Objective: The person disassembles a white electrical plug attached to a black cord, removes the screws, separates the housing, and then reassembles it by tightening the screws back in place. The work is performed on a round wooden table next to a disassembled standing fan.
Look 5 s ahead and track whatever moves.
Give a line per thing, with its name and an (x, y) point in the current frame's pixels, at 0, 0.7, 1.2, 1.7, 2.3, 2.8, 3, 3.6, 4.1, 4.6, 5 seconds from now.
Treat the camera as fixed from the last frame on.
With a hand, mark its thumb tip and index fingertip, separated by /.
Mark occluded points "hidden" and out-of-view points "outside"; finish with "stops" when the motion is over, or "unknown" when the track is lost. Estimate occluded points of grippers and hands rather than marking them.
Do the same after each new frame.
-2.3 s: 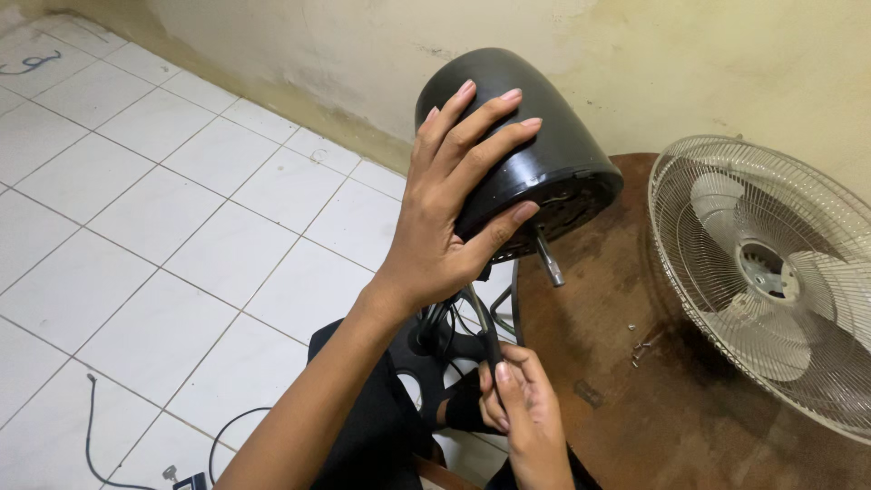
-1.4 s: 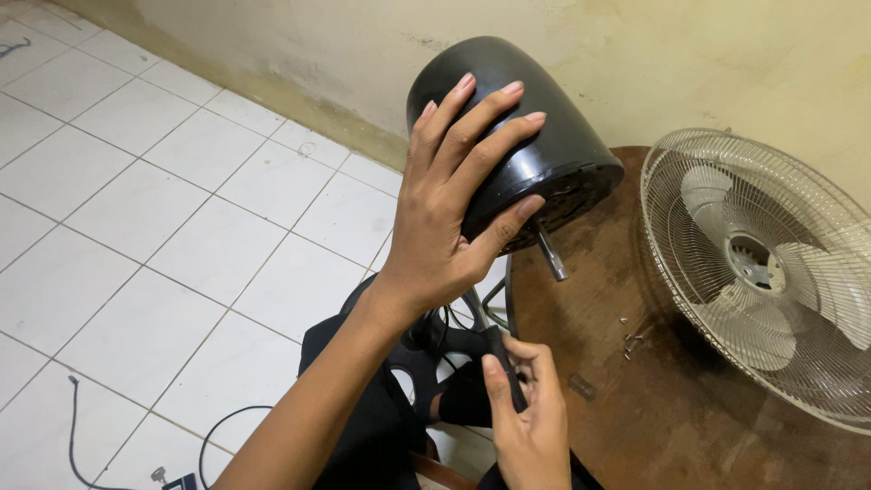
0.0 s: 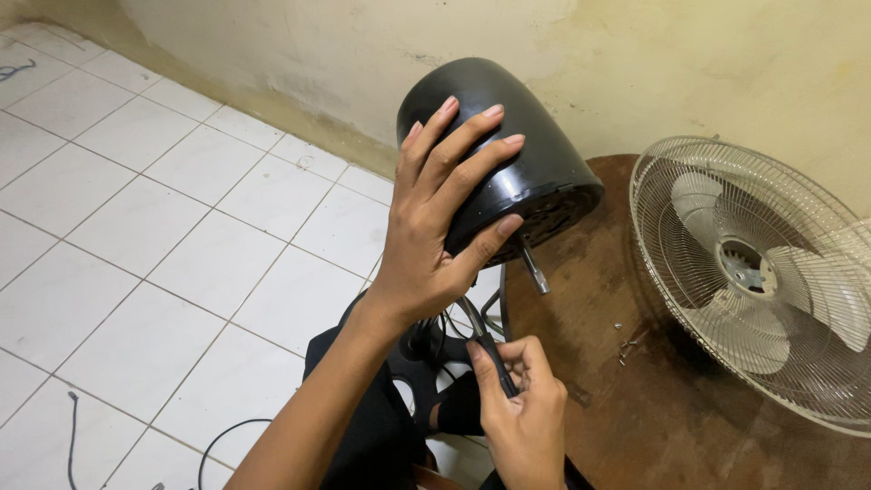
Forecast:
black standing fan with motor housing: (499, 161) (496, 171) (494, 171) (498, 170) (492, 162) (496, 185) (499, 185) (495, 174) (474, 167) (490, 154) (502, 175)
black-handled screwdriver: (489, 347) (472, 335) (466, 330) (467, 335) (542, 359) (585, 365) (585, 359) (602, 354) (627, 361) stops
left hand: (522, 222)/(514, 154) (511, 222)/(509, 154) (507, 221)/(506, 152) (513, 223)/(513, 154) (470, 201)/(479, 126) (485, 214)/(494, 157) (493, 210)/(510, 166) (498, 224)/(498, 180) (456, 244)/(431, 158) (403, 209)/(436, 154) (472, 183)/(483, 150)
right hand: (476, 352)/(487, 367) (460, 341)/(469, 359) (466, 344)/(472, 345) (478, 334)/(475, 345) (539, 366)/(539, 365) (582, 387)/(591, 356) (580, 383)/(592, 352) (566, 337)/(606, 312) (519, 235)/(546, 175) (586, 234)/(568, 177) (556, 191)/(523, 141)

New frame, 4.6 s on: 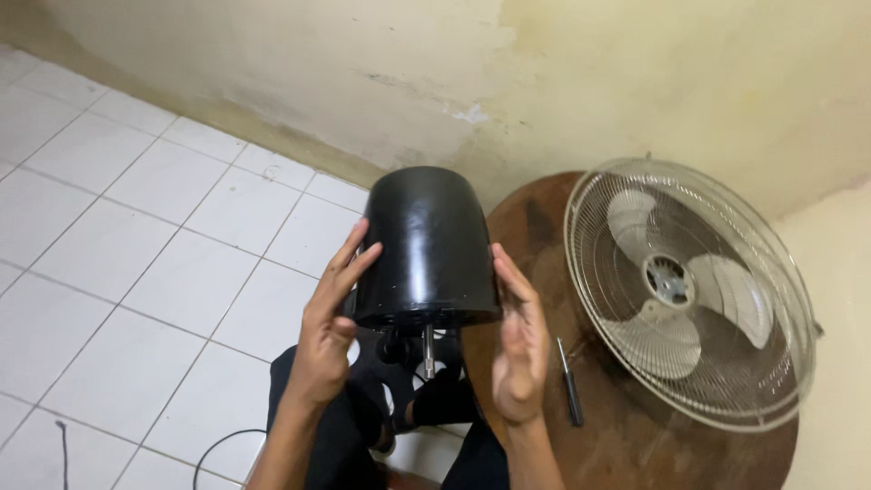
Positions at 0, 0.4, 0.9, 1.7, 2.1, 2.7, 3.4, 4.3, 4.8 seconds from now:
black standing fan with motor housing: (426, 249) (437, 264) (438, 250) (443, 250) (439, 246) (440, 245) (440, 252) stops
left hand: (344, 321)/(381, 244) (406, 286)/(424, 235) (369, 286)/(390, 227) (386, 328)/(389, 313) (383, 331)/(387, 315) (383, 327)/(387, 315) (389, 347)/(367, 275) (318, 371)/(303, 297) (391, 380)/(375, 322)
right hand: (507, 319)/(499, 256) (481, 284)/(459, 227) (519, 276)/(496, 227) (456, 335)/(457, 311) (458, 331)/(453, 322) (459, 339)/(456, 316) (498, 351)/(534, 289) (491, 356)/(491, 303) (483, 393)/(487, 325)

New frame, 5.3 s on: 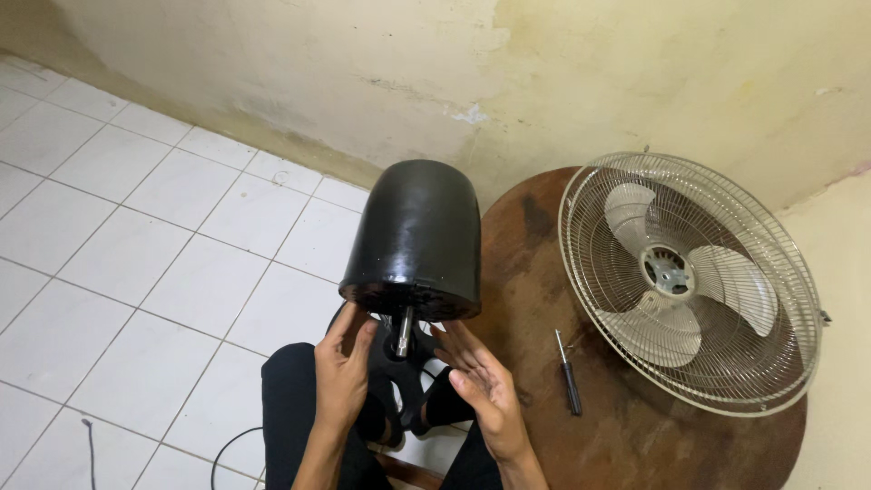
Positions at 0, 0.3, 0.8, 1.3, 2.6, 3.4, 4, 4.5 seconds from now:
black standing fan with motor housing: (415, 241) (422, 246) (420, 230) (437, 217) stops
white plug cover: hidden hidden hidden hidden hidden (491, 368) (505, 381) (598, 375)
left hand: (375, 321)/(364, 290) (371, 308)/(371, 287) (373, 332)/(363, 297) (352, 381)/(347, 346) (493, 343)/(481, 326) (507, 298)/(501, 289) (500, 315)/(497, 316) (564, 378)/(563, 367)
right hand: (453, 374)/(451, 319) (439, 381)/(445, 323) (458, 405)/(464, 348) (461, 463)/(465, 411) (450, 337)/(454, 334) (481, 363)/(483, 363) (497, 382)/(490, 380) (597, 371)/(600, 350)

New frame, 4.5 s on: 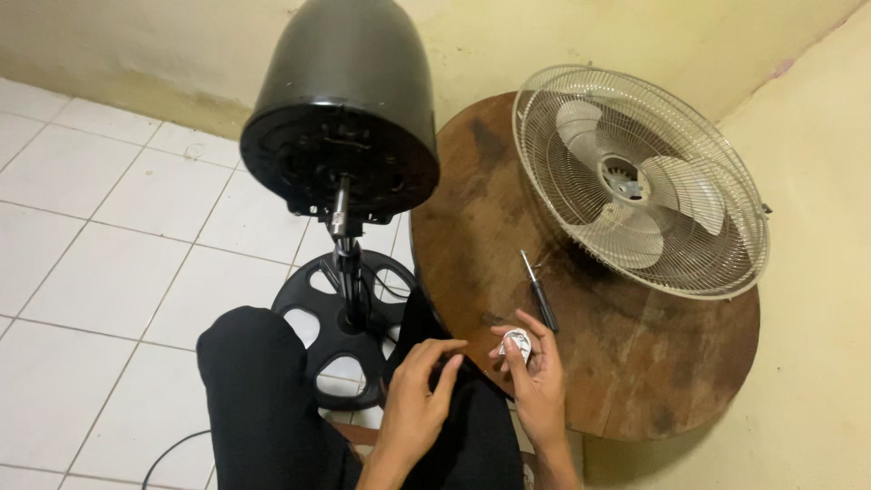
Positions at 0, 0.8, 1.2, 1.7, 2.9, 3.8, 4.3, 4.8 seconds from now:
white plug cover: (516, 344) (530, 365) (529, 355) (540, 352) (533, 357) stops
left hand: (459, 361)/(460, 346) (479, 356)/(484, 340) (512, 337)/(472, 318) (496, 345)/(474, 336) (288, 344)/(289, 333) (281, 363)/(286, 361) (296, 359)/(316, 360) (319, 379)/(323, 383)
right hand: (508, 342)/(514, 314) (542, 366)/(538, 336) (518, 360)/(536, 335) (526, 355)/(542, 331) (314, 349)/(330, 320) (333, 352)/(339, 357) (316, 323)/(292, 345) (319, 290)/(315, 291)

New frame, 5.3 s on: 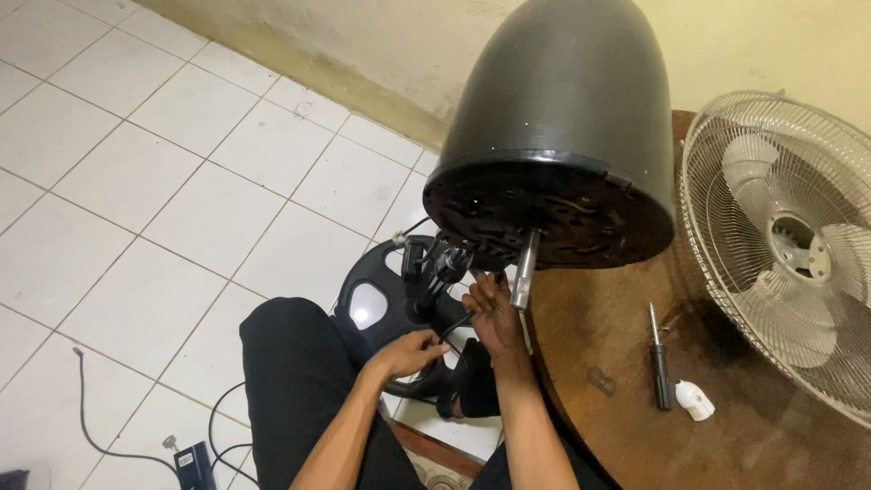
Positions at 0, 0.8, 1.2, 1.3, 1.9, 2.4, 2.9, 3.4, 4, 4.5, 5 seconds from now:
open white plug with black cord: (399, 240) (489, 325) (486, 350) (495, 367) (502, 383) (583, 443) (654, 465) (663, 484) outside (604, 371) (599, 339)
left hand: (450, 348)/(437, 348) (496, 349)/(486, 368) (454, 430)/(448, 429) (439, 466)/(428, 460) (439, 369)/(482, 396) (587, 422)/(619, 420) (660, 472)/(683, 442) (681, 488)/(702, 462) outside (598, 353)/(617, 356) (602, 325)/(603, 320)
right hand: (490, 271)/(490, 278) (450, 387)/(446, 379) (483, 415)/(454, 401) (513, 375)/(477, 388) (514, 471)/(482, 471) outside/(560, 479) outside outside outside (697, 426)/(732, 397) (652, 383)/(677, 369)

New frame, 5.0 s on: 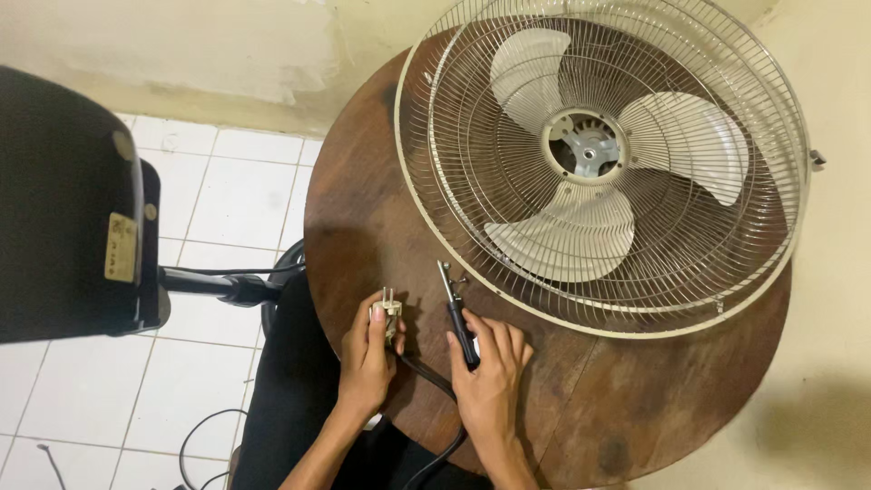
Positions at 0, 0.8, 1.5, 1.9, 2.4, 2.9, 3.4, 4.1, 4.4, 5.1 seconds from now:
black-handled screwdriver: (457, 316) (506, 278) (501, 289) (500, 292) (497, 278) stops
open white plug with black cord: (389, 318) (396, 305) (402, 307) (403, 307) (402, 304) (408, 302) (409, 296) stops
small metal screw: hidden (454, 277) (454, 277) (454, 277) (454, 277) hidden hidden (534, 354) (532, 358) hidden
left hand: (379, 308)/(395, 294) (387, 301)/(405, 285) (386, 293)/(413, 283) (382, 294)/(414, 283) (381, 294)/(414, 280) (386, 290)/(420, 279) (389, 287)/(420, 274) stops
right hand: (450, 338)/(467, 313) (522, 298)/(520, 281) (513, 299)/(514, 287) (498, 303)/(504, 289) (460, 278)/(459, 267) (473, 274)/(477, 269) (520, 304)/(526, 293) (535, 364)/(541, 356) (532, 368)/(538, 358) (479, 282)/(479, 272)

